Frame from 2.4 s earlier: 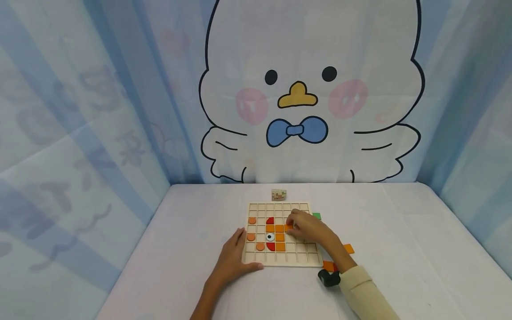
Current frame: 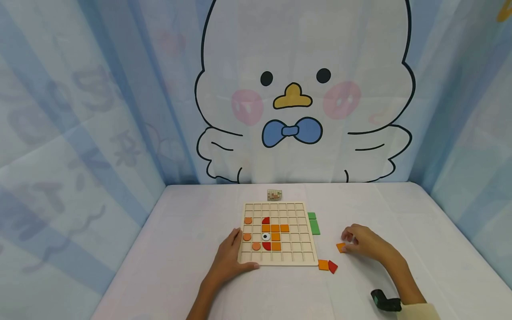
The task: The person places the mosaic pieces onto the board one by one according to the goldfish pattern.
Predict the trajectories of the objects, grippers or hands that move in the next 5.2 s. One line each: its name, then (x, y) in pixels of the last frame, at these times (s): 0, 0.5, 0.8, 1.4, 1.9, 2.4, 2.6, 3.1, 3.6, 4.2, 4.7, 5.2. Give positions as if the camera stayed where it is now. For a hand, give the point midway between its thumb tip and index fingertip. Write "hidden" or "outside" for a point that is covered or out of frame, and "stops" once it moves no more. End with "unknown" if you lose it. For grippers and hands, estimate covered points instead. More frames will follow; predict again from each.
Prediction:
orange square tile: (342, 247) (341, 246) (341, 246) (331, 240) (309, 237) (290, 237) (286, 236) stops
right hand: (341, 246) (340, 247) (340, 248) (332, 242) (311, 238) (290, 237) (287, 236) (286, 235) (285, 235) (292, 237) (311, 247) (321, 258)

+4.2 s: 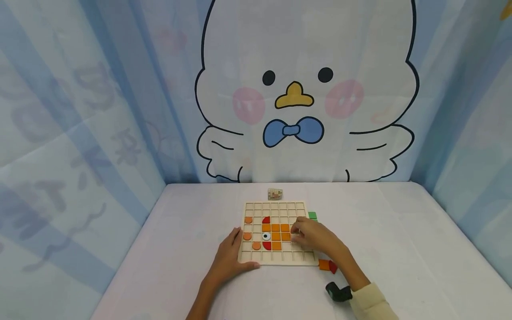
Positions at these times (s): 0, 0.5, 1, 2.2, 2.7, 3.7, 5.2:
orange square tile: (324, 265) (324, 265) (323, 265) (323, 252) (310, 247) (287, 245) (286, 245)
right hand: (293, 237) (312, 247) (322, 258) (322, 252) (310, 247) (286, 245) (289, 242)

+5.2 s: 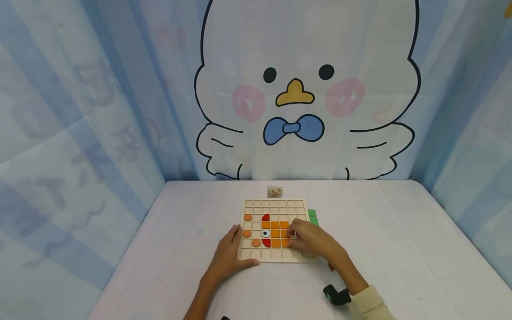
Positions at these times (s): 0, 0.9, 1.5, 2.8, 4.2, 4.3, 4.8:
green square tile: (316, 228) (316, 228) (317, 228) (318, 228) (294, 210) stops
right hand: (288, 240) (313, 231) (315, 230) (318, 229) (294, 210) stops

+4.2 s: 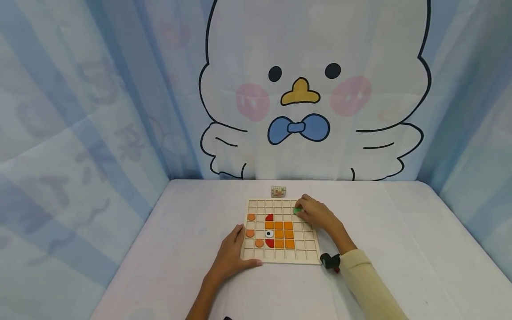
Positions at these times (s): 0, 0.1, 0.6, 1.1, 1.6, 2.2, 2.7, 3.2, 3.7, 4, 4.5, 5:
green square tile: (317, 221) (317, 221) (317, 221) (317, 221) (317, 221) (317, 221) (319, 221) (318, 219) (318, 217) (309, 218) (297, 218) (296, 218)
right hand: (298, 210) (297, 210) (296, 209) (296, 210) (298, 209) (314, 214) (317, 221) (317, 221) (317, 218) (308, 218) (297, 218) (296, 218)

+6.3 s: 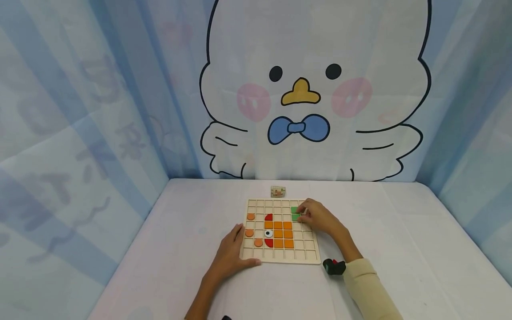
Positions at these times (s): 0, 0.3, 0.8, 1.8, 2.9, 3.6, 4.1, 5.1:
green square tile: hidden hidden (315, 212) (317, 212) (306, 217) stops
right hand: (299, 215) (307, 212) (316, 212) (316, 214) (305, 217) stops

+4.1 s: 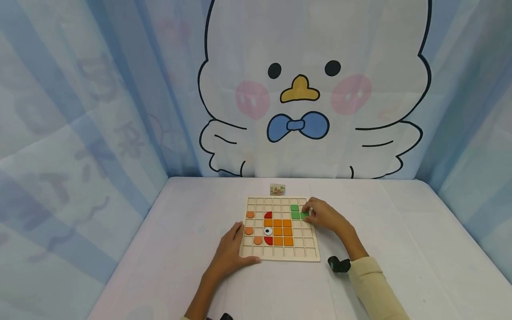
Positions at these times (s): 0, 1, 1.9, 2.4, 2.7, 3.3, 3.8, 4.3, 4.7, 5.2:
red quarter-circle tile: (334, 263) (334, 263) (334, 263) (333, 261) (332, 260) (327, 250) (325, 248) (315, 242) (300, 240) (298, 240)
right hand: (304, 215) (306, 213) (329, 250) (334, 261) (332, 261) (325, 250) (323, 249) (313, 243) (299, 242) (295, 242)

